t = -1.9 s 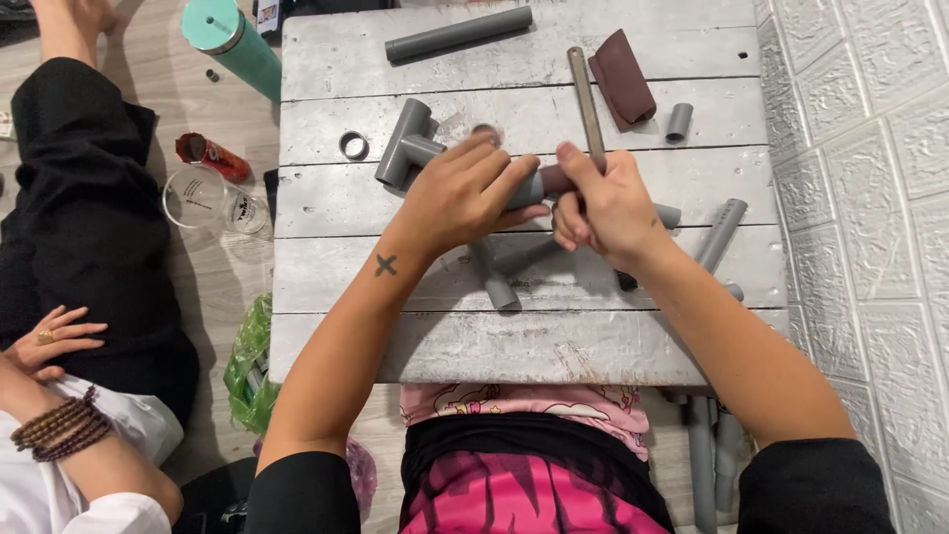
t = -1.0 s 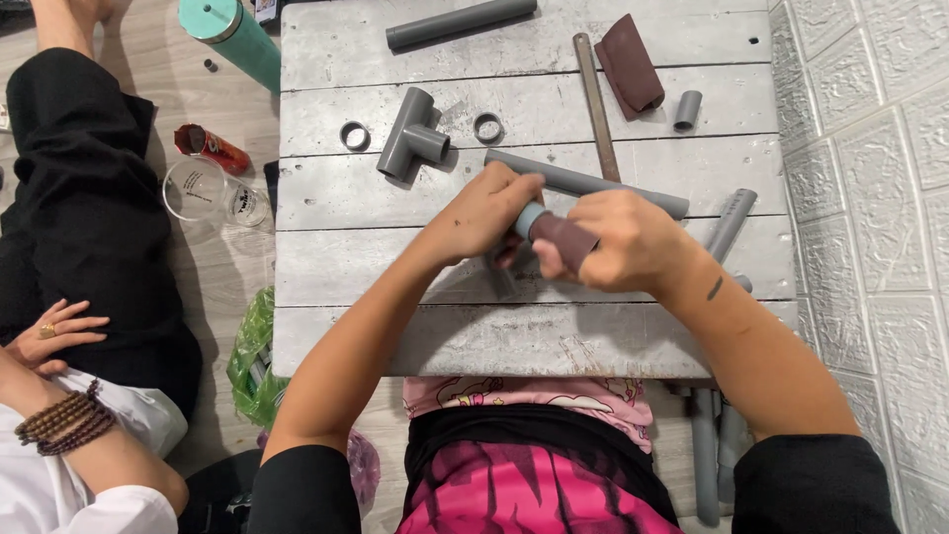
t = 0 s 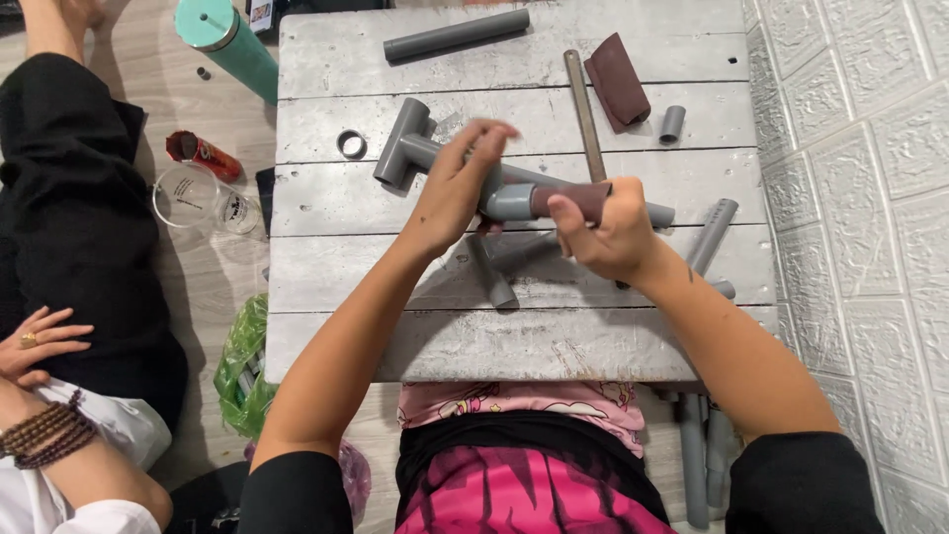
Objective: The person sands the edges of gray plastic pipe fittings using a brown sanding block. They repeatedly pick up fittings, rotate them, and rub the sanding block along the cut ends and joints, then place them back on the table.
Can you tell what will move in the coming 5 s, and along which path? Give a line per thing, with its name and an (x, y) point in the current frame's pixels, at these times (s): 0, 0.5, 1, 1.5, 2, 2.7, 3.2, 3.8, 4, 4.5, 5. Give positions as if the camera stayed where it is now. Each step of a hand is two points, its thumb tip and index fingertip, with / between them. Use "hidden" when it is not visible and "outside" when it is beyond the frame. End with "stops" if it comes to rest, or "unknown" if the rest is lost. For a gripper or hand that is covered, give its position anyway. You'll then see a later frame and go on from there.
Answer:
gray plastic elbow pipe fitting: (507, 202) (513, 201) (513, 198) (484, 176) (384, 127) (518, 203) (509, 189) (531, 186) (517, 240) (493, 173) (527, 187)
rolled brown sandpaper sanding block: (572, 202) (569, 192) (567, 206) (556, 181) (449, 119) (560, 197) (541, 186) (574, 185) (561, 190) (534, 200) (558, 191)
left hand: (495, 131)/(516, 138) (519, 203)/(529, 170) (510, 154)/(531, 204) (530, 195)/(530, 163) (450, 156)/(452, 123) (540, 212)/(546, 172) (516, 151)/(514, 186) (535, 234)/(542, 177) (531, 262)/(509, 212) (519, 147)/(497, 192) (502, 185)/(532, 161)
right hand: (550, 189)/(585, 254) (556, 163)/(570, 258) (538, 193)/(587, 241) (566, 191)/(586, 226) (637, 269)/(568, 171) (543, 217)/(576, 222) (549, 176)/(562, 191) (568, 210)/(585, 226) (545, 251)/(575, 262) (547, 188)/(565, 210) (557, 205)/(580, 222)

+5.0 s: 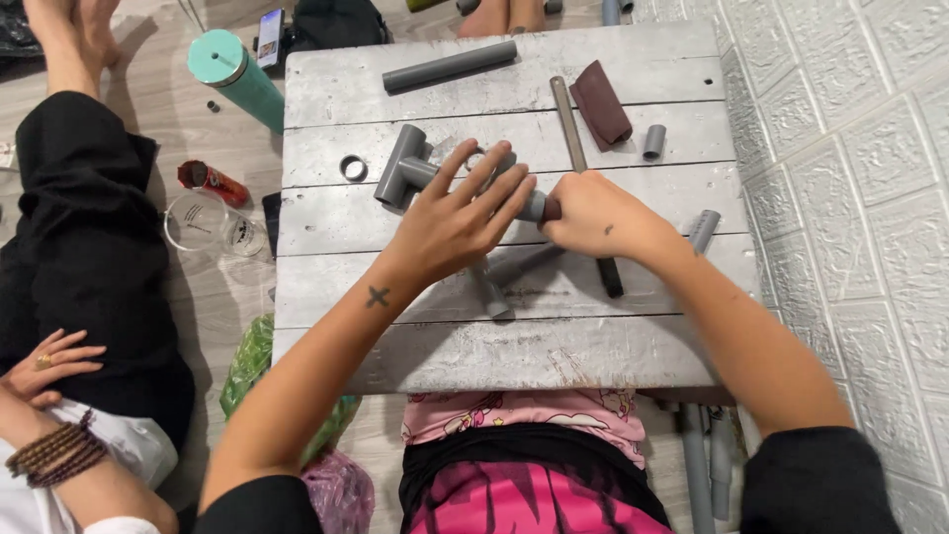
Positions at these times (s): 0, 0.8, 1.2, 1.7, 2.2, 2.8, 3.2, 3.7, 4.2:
gray plastic elbow pipe fitting: (523, 205) (498, 228) (507, 233) (508, 222) (509, 204) (498, 183) (511, 203) (514, 225) (493, 235)
rolled brown sandpaper sanding block: (553, 209) hidden hidden (536, 219) (525, 213) (517, 183) (542, 205) (536, 225) (516, 207)
left hand: (499, 203)/(527, 180) (495, 242)/(492, 225) (525, 262)/(521, 274) (515, 238)/(507, 240) (488, 157)/(484, 180) (499, 207)/(495, 218) (492, 204)/(494, 198) (496, 209)/(495, 213) (536, 249)/(506, 257)
right hand: (553, 223)/(575, 238) (539, 201)/(550, 214) (534, 187)/(555, 212) (552, 238)/(570, 220) (519, 231)/(558, 241) (546, 160)/(561, 180) (531, 229)/(566, 223) (541, 239)/(573, 252) (536, 168)/(545, 182)

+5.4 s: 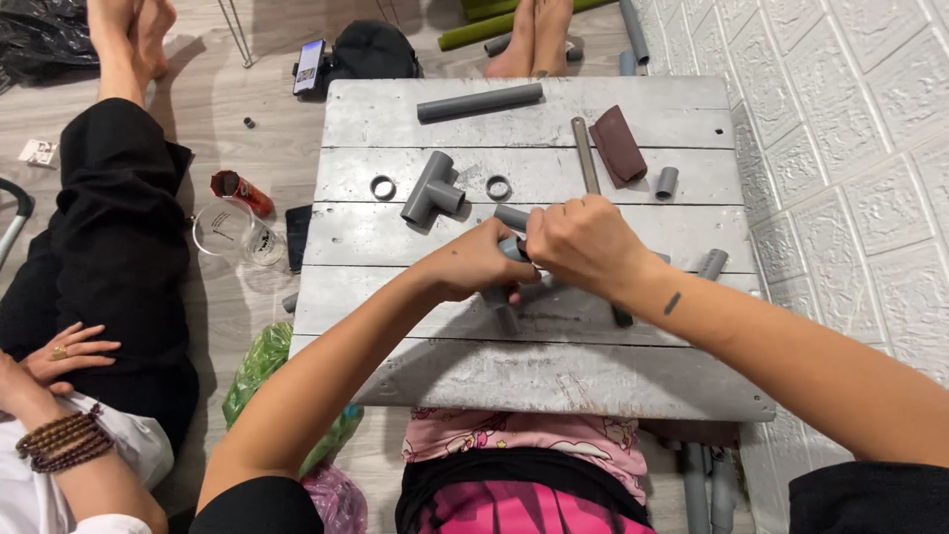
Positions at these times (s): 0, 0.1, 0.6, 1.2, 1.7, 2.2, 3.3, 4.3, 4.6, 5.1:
gray plastic elbow pipe fitting: (510, 251) (513, 254) (518, 259) (524, 264) (475, 296) (466, 247) (461, 246) (500, 201) (491, 215) (485, 208)
rolled brown sandpaper sanding block: (525, 248) (530, 251) (543, 262) (537, 265) (515, 265) (567, 254) (800, 180) (559, 157) (537, 190) (536, 179)
left hand: (538, 276)/(519, 286) (540, 271)/(525, 285) (524, 226)/(515, 239) (527, 277)/(517, 282) (503, 317)/(488, 310) (505, 265)/(487, 270) (500, 264)/(482, 269) (521, 210)/(519, 162) (532, 214)/(524, 186) (526, 194)/(517, 185)
right hand: (551, 224)/(557, 234) (554, 223)/(560, 232) (540, 288)/(571, 295) (558, 245)/(573, 262) (517, 209)/(568, 216) (582, 212)/(615, 241) (809, 194)/(799, 218) (553, 188)/(577, 184) (545, 208)/(554, 207) (528, 198)/(540, 186)

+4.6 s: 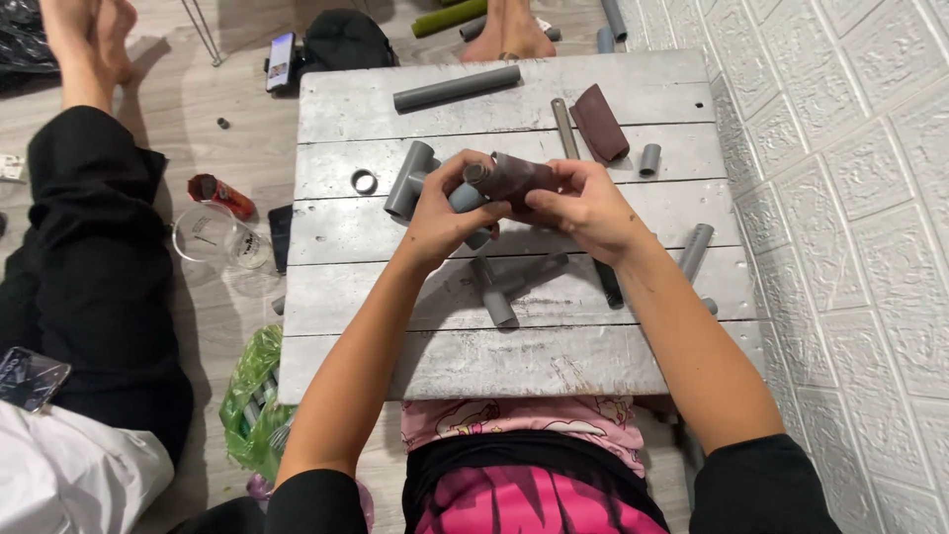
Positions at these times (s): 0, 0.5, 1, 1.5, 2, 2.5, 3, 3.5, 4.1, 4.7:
left hand: (510, 202)/(501, 173) (503, 181)/(494, 172) (498, 179)/(486, 158) (492, 175)/(460, 159) (493, 177)/(486, 170) (480, 166)/(484, 158) (488, 196)/(492, 169) (473, 172)/(483, 167) (478, 167)/(476, 177) (481, 171)/(477, 180)
right hand: (524, 194)/(532, 192) (506, 186)/(517, 172) (503, 193)/(508, 154) (512, 195)/(502, 176) (502, 191)/(504, 231) (503, 205)/(495, 168) (521, 197)/(512, 148) (526, 218)/(518, 152) (506, 226)/(503, 158) (524, 206)/(505, 131)

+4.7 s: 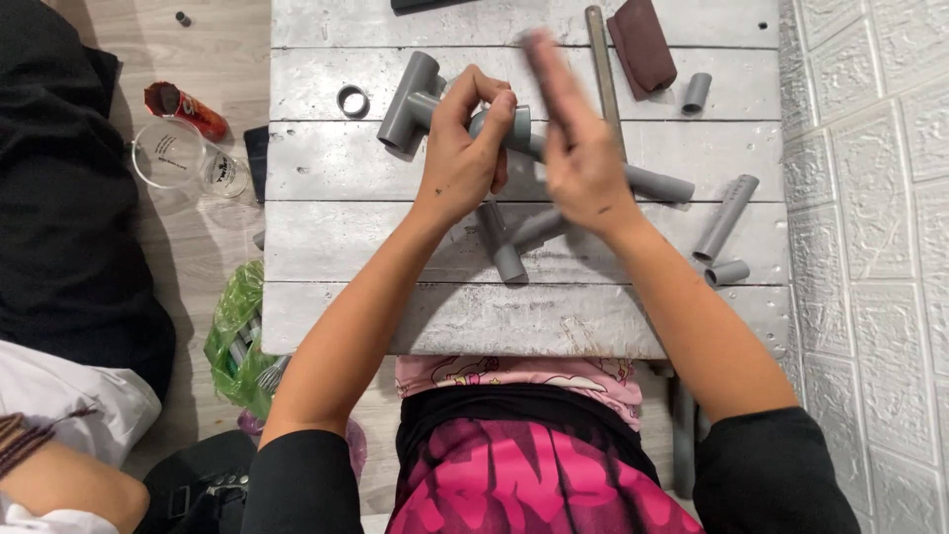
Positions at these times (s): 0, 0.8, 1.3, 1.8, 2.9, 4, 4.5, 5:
gray plastic elbow pipe fitting: (501, 128) (483, 105) (507, 129) (489, 112) (492, 121) (488, 133) (489, 134) (479, 125)
rolled brown sandpaper sanding block: (549, 83) (505, 116) (531, 77) (530, 118) (524, 133) (524, 122) (519, 126) (512, 120)
left hand: (506, 93)/(499, 104) (476, 73)/(483, 94) (508, 91)/(509, 107) (494, 83)/(493, 91) (476, 95)/(489, 123) (496, 104)/(481, 138) (496, 106)/(484, 134) (483, 92)/(473, 128)
right hand: (551, 139)/(540, 41) (518, 179)/(512, 94) (546, 134)/(542, 48) (529, 167)/(539, 71) (520, 167)/(525, 85) (521, 165)/(520, 73) (524, 172)/(515, 76) (515, 170)/(506, 75)

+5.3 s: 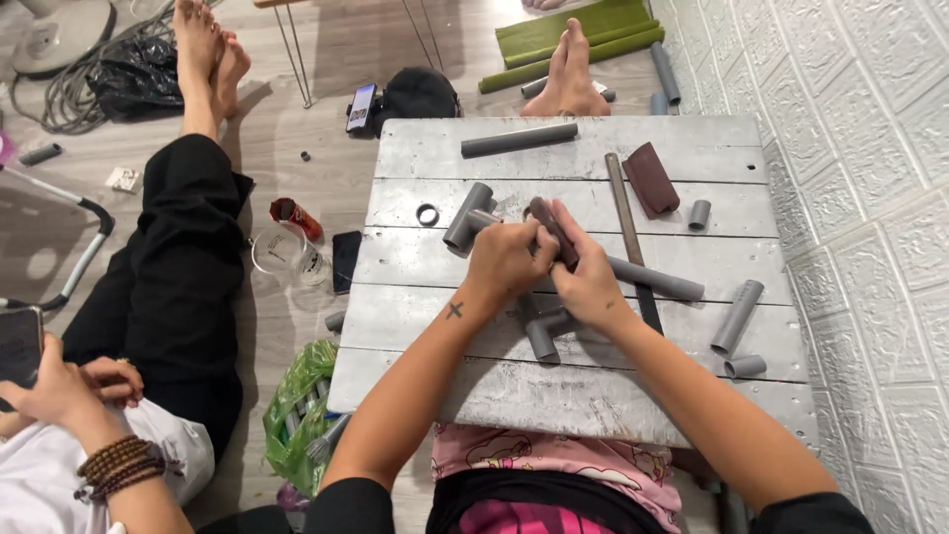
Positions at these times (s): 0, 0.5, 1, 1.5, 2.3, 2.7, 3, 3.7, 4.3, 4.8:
gray plastic elbow pipe fitting: (532, 245) (530, 240) (519, 227) (524, 235) (517, 235) (530, 235) (512, 222) (524, 228) (528, 228) (363, 216)
rolled brown sandpaper sanding block: (553, 231) (554, 234) (550, 235) (554, 239) (547, 240) (570, 224) (545, 245) (543, 241) (552, 239) (578, 233)
left hand: (541, 225)/(529, 247) (537, 221)/(526, 246) (528, 212)/(518, 238) (534, 219)/(524, 244) (525, 221)/(518, 254) (528, 215)/(533, 260) (506, 203)/(517, 239) (522, 213)/(529, 255) (524, 211)/(528, 255) (415, 212)/(395, 218)
right hand: (556, 268)/(554, 201) (559, 268)/(549, 202) (553, 269)/(544, 202) (559, 277)/(554, 206) (557, 283)/(545, 204) (578, 260)/(575, 190) (554, 275)/(552, 210) (547, 274)/(545, 211) (536, 273)/(552, 209) (577, 257)/(583, 200)

